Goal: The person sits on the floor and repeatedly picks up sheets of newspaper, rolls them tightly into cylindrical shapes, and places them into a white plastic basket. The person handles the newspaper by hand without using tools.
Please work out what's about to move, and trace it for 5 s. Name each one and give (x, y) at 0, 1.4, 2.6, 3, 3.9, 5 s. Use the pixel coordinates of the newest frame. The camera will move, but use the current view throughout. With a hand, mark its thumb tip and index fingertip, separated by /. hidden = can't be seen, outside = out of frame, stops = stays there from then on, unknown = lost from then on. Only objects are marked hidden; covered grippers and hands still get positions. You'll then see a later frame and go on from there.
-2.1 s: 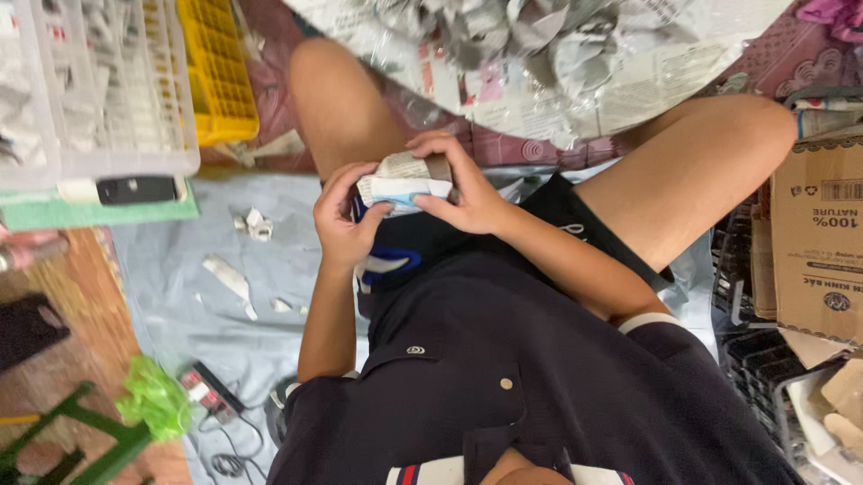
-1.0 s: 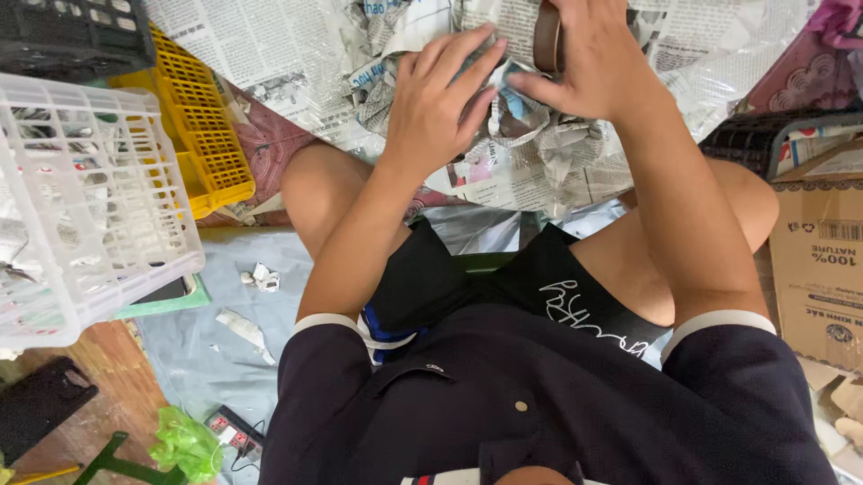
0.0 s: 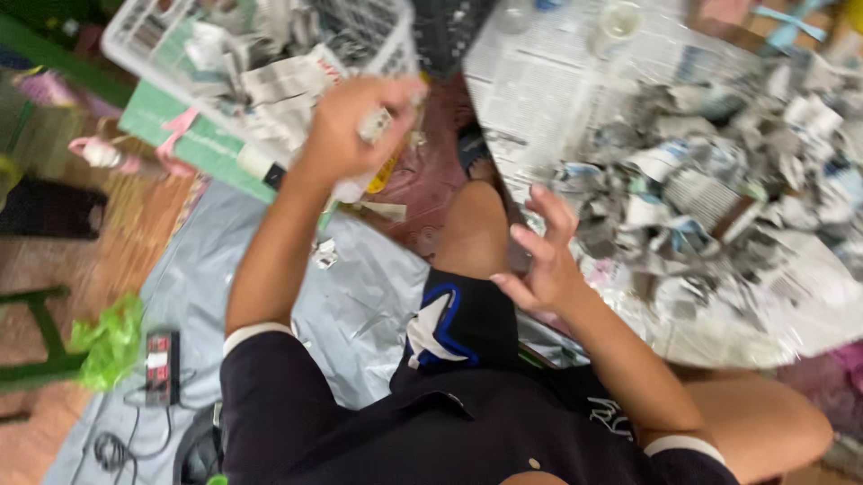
newspaper sheet with photo and blue headline: (307, 78) outside (615, 288) (610, 288) (585, 350) (485, 256)
left hand: (410, 116)/(412, 98) (345, 9)/outside (573, 282)/(568, 277) (548, 247)/(550, 242) (591, 304)/(595, 296) (506, 275)/(485, 220)
right hand: (493, 272)/(517, 226) (444, 269)/(442, 236) (616, 307)/(621, 295) (644, 313)/(643, 302) (533, 368)/(573, 358) (526, 250)/(559, 215)

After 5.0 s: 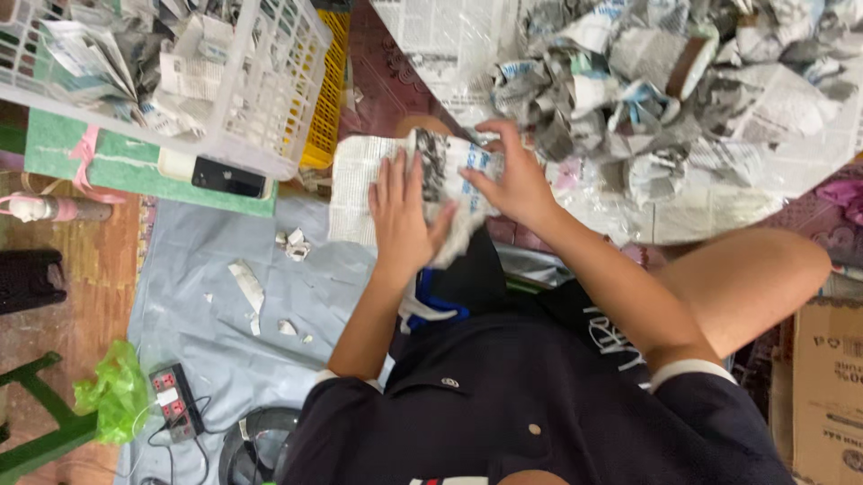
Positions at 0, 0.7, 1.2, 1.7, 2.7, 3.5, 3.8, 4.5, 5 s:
newspaper sheet with photo and blue headline: (418, 189) (414, 189) (408, 191) (424, 231) (445, 257) (446, 254) (432, 246) (435, 247) (431, 241)
left hand: (451, 205)/(413, 155) (455, 207)/(444, 137) (443, 209)/(438, 143) (458, 263)/(474, 206) (413, 182)/(411, 165) (425, 210)/(421, 174) (426, 200)/(421, 184) (413, 220)/(411, 187) (406, 222)/(402, 208)

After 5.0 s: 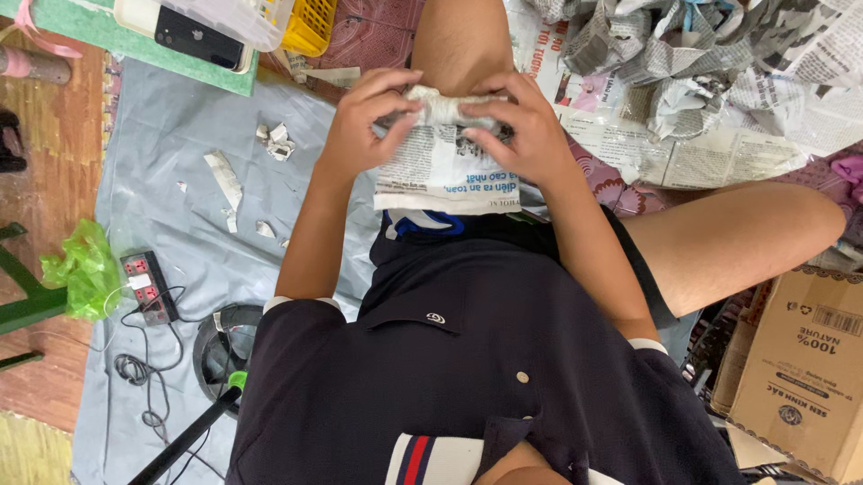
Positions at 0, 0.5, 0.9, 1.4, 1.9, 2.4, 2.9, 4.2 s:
newspaper sheet with photo and blue headline: (446, 151) (448, 155) (455, 178) (444, 153) (448, 164) (449, 189) (449, 181) (742, 71)
left hand: (419, 126)/(418, 106) (424, 148)/(433, 131) (438, 171)/(439, 137) (424, 149)/(427, 131) (430, 173)/(430, 142) (428, 213)/(436, 193) (436, 210)/(430, 182) (703, 81)/(768, 23)
right hand: (468, 134)/(469, 108) (470, 151)/(467, 120) (477, 171)/(470, 146) (465, 154)/(468, 125) (476, 180)/(470, 151) (488, 204)/(476, 194) (486, 179)/(484, 170) (790, 104)/(822, 51)

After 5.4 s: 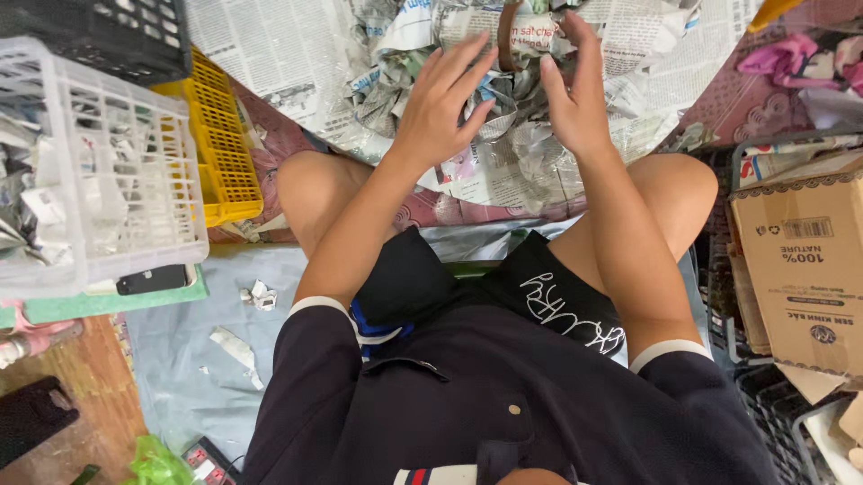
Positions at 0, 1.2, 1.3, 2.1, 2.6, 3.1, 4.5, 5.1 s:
newspaper sheet with photo and blue headline: (539, 35) (517, 29) stops
newspaper sheet with blue logo: hidden (94, 247) (94, 247) (52, 219) (468, 217) (464, 184) (449, 182) (424, 222)
left hand: (488, 103)/(493, 47) (76, 226)/(66, 209) (117, 251)/(104, 228) (62, 242)/(46, 235) (442, 214)/(441, 210) (407, 228)/(421, 209) (393, 187)/(389, 171) (424, 258)/(431, 228)
right hand: (543, 64)/(564, 20) (260, 311)/(205, 289) (259, 307)/(210, 288) (279, 268)/(250, 238) (464, 254)/(463, 199) (476, 182)/(483, 173) (511, 175)/(523, 167) (453, 221)/(446, 212)

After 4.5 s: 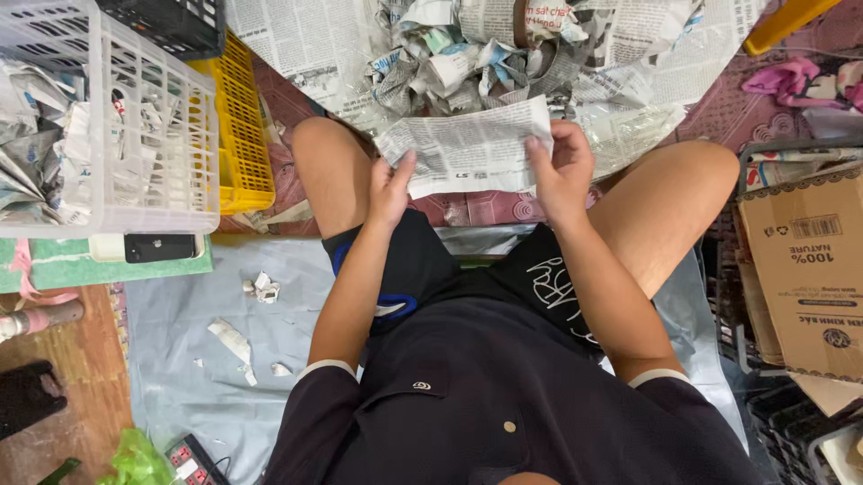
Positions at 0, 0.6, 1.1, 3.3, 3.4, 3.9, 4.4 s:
newspaper sheet with blue logo: (468, 148) (444, 179) (384, 186) (382, 217) (377, 216) (396, 224) (386, 239)
clear drinking glass: hidden hidden hidden (211, 24) (240, 66) (345, 175) (346, 191)
left hand: (413, 153)/(410, 138) (441, 215)/(450, 185) (334, 161)/(336, 145) (411, 205)/(405, 176) (411, 209)/(408, 188) (435, 250)/(434, 235) (331, 192)/(321, 179)
right hand: (528, 142)/(541, 134) (472, 178)/(465, 170) (452, 166)/(455, 139) (248, 31)/(259, 2) (269, 56)/(276, 14) (378, 185)/(369, 133) (380, 200)/(350, 157)

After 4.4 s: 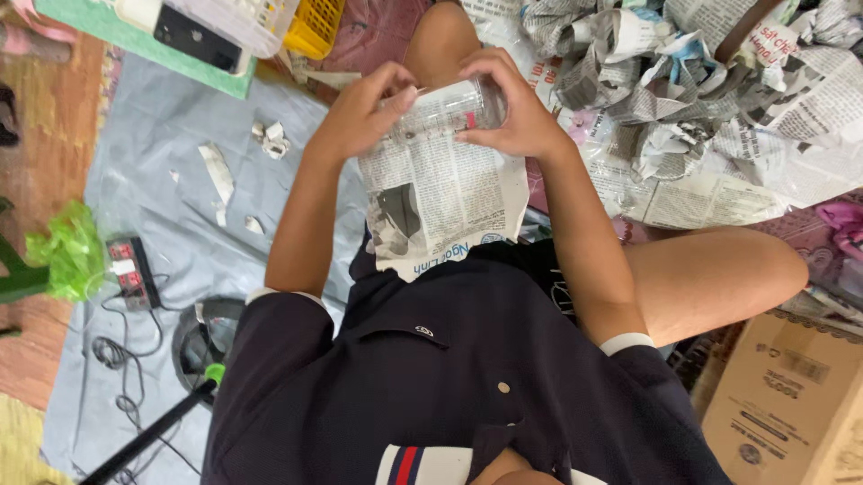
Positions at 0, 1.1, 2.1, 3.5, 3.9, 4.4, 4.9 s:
newspaper sheet with blue logo: (442, 182) (425, 158) (421, 165) (423, 185) (411, 180) (412, 179) (468, 159)
clear drinking glass: (445, 110) (438, 109) (433, 133) (423, 185) (411, 180) (412, 179) (468, 159)
left hand: (419, 100)/(410, 77) (413, 130)/(417, 80) (406, 154)/(420, 96) (404, 212)/(426, 159) (406, 210)/(417, 153) (409, 206)/(420, 151) (457, 181)/(444, 141)
right hand: (458, 139)/(462, 75) (458, 138)/(466, 94) (450, 162)/(449, 107) (457, 199)/(447, 169) (444, 191)/(439, 183) (417, 203)/(422, 150) (510, 135)/(499, 136)

